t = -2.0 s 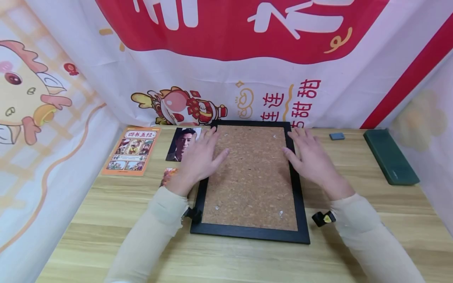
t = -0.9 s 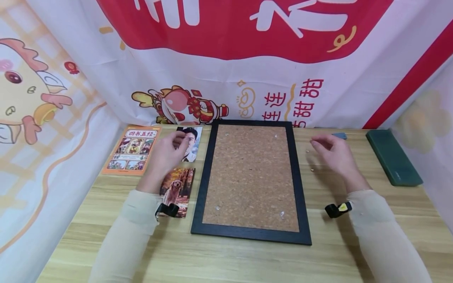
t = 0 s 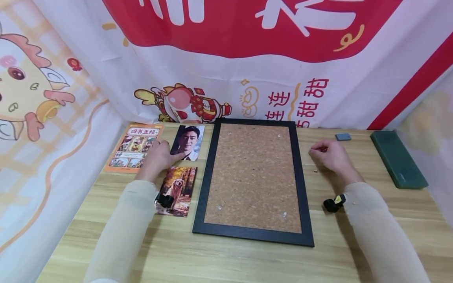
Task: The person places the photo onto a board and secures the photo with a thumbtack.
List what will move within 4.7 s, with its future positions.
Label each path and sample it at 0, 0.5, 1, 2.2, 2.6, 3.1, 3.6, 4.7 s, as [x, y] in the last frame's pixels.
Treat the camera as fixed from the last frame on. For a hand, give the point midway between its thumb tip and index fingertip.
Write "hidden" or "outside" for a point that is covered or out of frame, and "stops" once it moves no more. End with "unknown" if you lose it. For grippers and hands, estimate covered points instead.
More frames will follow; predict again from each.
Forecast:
portrait photo of a man: [188, 142] [187, 142] [186, 142] [230, 140] [244, 142] [252, 143] stops
small metal thumbtack: hidden hidden hidden [309, 148] [307, 148] [302, 145] [285, 138] hidden
left hand: [172, 150] [172, 148] [170, 142] [215, 140] [228, 140] [238, 142] stops
right hand: [307, 150] [307, 150] [308, 150] [308, 148] [304, 148] [298, 146] [281, 140] [252, 128]

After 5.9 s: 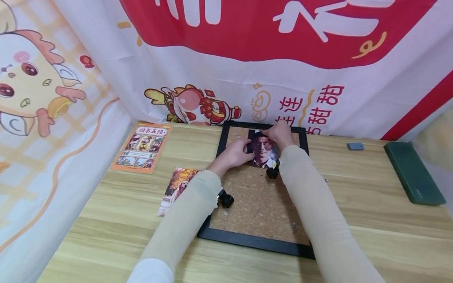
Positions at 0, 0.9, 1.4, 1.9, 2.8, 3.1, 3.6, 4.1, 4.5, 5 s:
golden retriever photo: [177, 187] [177, 187] [177, 187] [177, 187] [189, 198] [184, 195] [181, 194] [191, 195] [220, 200] [254, 204]
left hand: [250, 147] [241, 148] [214, 151] [191, 161] [173, 177] [169, 171] [168, 169] [177, 169] [197, 173] [228, 177]

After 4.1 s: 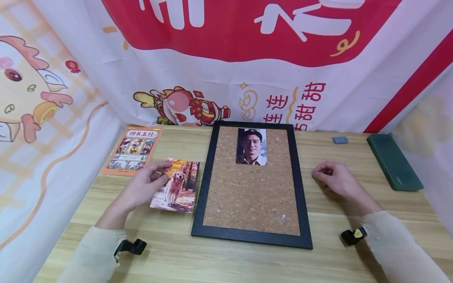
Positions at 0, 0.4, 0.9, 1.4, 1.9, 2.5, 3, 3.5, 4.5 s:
golden retriever photo: [176, 185] [200, 185] [232, 188] [248, 191] [252, 192] [251, 191] [252, 190] [250, 190] [248, 192]
small metal thumbtack: hidden hidden [309, 176] [305, 176] [288, 173] [263, 171] [255, 170] [251, 169] hidden
left hand: [168, 169] [188, 172] [219, 175] [234, 179] [238, 179] stops
right hand: [310, 172] [309, 173] [306, 174] [302, 175] [286, 174] [262, 172] [251, 171] stops

